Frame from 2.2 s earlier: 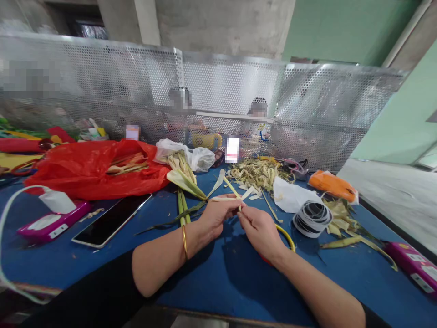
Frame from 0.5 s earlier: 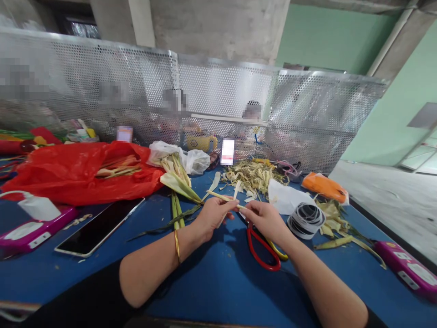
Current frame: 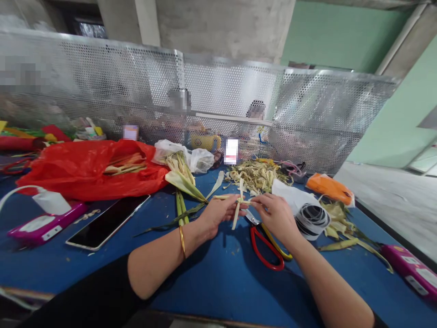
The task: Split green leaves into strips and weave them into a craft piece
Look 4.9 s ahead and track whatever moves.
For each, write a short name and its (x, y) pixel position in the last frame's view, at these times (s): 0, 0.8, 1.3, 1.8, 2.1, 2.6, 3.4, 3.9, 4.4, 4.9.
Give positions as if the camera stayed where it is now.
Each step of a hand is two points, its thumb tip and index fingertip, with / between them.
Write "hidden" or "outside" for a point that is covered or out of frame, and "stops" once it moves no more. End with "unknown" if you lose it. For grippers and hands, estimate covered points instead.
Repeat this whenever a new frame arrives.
woven pale leaf-strip craft piece: (240, 202) (241, 211) (236, 200) (249, 233) (244, 225) (244, 222) (247, 229) (241, 206) (238, 197) (247, 205)
left hand: (242, 194)/(245, 198) (250, 207)/(249, 214) (241, 198)/(241, 199) (259, 230)/(257, 236) (256, 214)/(251, 230) (250, 211)/(247, 222) (257, 218)/(252, 230) (242, 204)/(247, 206) (249, 205)/(245, 202) (253, 212)/(250, 205)
right hand: (253, 202)/(250, 207) (251, 205)/(246, 207) (242, 210)/(247, 223) (245, 208)/(248, 215) (250, 209)/(248, 211) (247, 209)/(244, 212) (251, 205)/(248, 210) (247, 209)/(245, 214) (238, 222)/(230, 222) (248, 205)/(249, 213)

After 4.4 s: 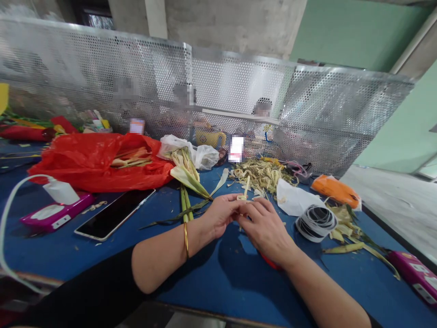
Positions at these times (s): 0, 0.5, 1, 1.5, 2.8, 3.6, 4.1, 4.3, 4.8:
woven pale leaf-strip craft piece: (244, 196) (253, 204) (243, 199) (249, 207) (249, 207) (247, 212) stops
left hand: (255, 204)/(250, 201) (259, 211)/(255, 204) (245, 202)/(241, 199) (256, 214)/(257, 207) (251, 212)/(244, 205) (251, 214)/(244, 210) (252, 215)/(247, 211) stops
right hand: (243, 220)/(235, 221) (253, 204)/(254, 212) (254, 209)/(244, 205) (256, 205)/(257, 212) (254, 201)/(256, 210) (250, 212)/(254, 220) (249, 216)/(255, 215) (249, 216)/(254, 212) (250, 216)/(250, 212)

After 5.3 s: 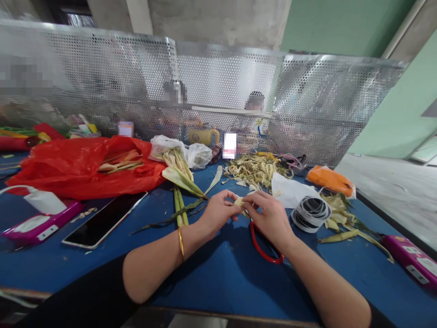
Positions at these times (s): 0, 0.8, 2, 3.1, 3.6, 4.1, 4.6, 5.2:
woven pale leaf-strip craft piece: (240, 202) (241, 205) (249, 222) (249, 220) (249, 225) (243, 205) (244, 204) (239, 198)
left hand: (246, 209)/(238, 202) (244, 210)/(237, 203) (251, 225)/(242, 213) (252, 227)/(253, 227) (250, 231)/(252, 234) (253, 208)/(247, 215) (250, 209)/(244, 215) (244, 198)/(246, 207)
right hand: (247, 204)/(242, 206) (249, 204)/(244, 208) (245, 210)/(249, 216) (247, 200)/(247, 206) (243, 202)/(250, 207) (246, 196)/(248, 202) (249, 197)/(253, 204) (241, 214)/(237, 213)

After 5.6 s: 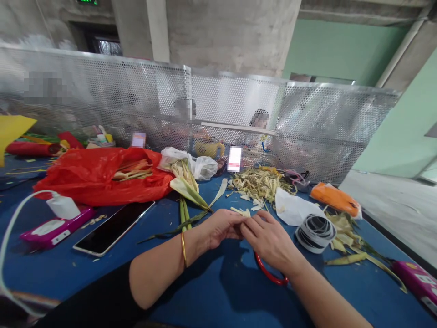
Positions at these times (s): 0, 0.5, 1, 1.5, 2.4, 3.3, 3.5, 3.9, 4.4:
woven pale leaf-strip craft piece: (244, 213) (241, 213) (244, 214) (242, 213) (242, 216) (247, 221) (245, 223) (245, 225) (240, 219)
left hand: (252, 221)/(248, 224) (251, 212)/(246, 219) (251, 210)/(247, 220) (251, 215)/(246, 214) (251, 212)/(245, 217) (256, 227)/(247, 234) (253, 225)/(244, 235) (253, 227)/(248, 239) (247, 207)/(245, 225)
right hand: (245, 230)/(244, 233) (241, 235)/(236, 236) (240, 226)/(244, 234) (247, 221)/(246, 226) (245, 223)/(248, 238) (248, 213)/(251, 221) (243, 211)/(250, 221) (243, 209)/(248, 220) (247, 207)/(249, 219)

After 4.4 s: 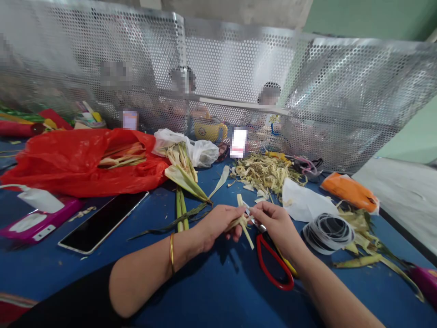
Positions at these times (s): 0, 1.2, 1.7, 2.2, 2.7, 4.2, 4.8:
woven pale leaf-strip craft piece: (242, 220) (242, 213) (236, 208) (245, 221) (248, 228) (242, 207) (238, 205)
left hand: (252, 208)/(248, 226) (252, 222)/(251, 220) (248, 209)/(244, 208) (254, 219)/(249, 227) (261, 234)/(250, 239) (255, 216)/(252, 216) (250, 209)/(246, 212)
right hand: (251, 206)/(253, 218) (235, 240)/(228, 242) (248, 214)/(247, 222) (249, 210)/(252, 220) (248, 213)/(248, 218) (235, 234)/(236, 239) (247, 217)/(248, 224)

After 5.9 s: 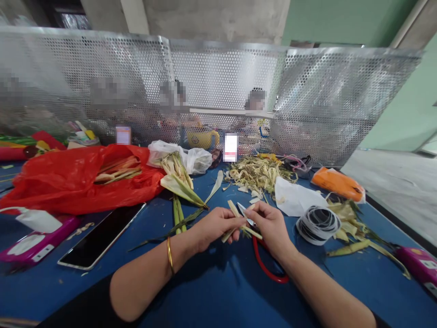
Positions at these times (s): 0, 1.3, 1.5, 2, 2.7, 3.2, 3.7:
woven pale leaf-strip craft piece: (240, 224) (239, 206) (244, 196) (231, 220) stops
narrow rolled yellow-green leaf: (349, 248) (349, 248) (349, 248) (349, 248) (360, 251) (256, 230) (234, 211)
left hand: (249, 218)/(244, 229) (232, 192)/(235, 202) (205, 173)/(206, 177) (229, 207)/(228, 202) (230, 265)/(231, 263) (249, 206)/(248, 204) (231, 191)/(225, 201)
right hand: (244, 208)/(250, 218) (245, 212)/(244, 223) (251, 208)/(246, 213) (264, 230)/(259, 229) (374, 259)/(366, 260) (249, 219)/(251, 218) (242, 218)/(242, 222)

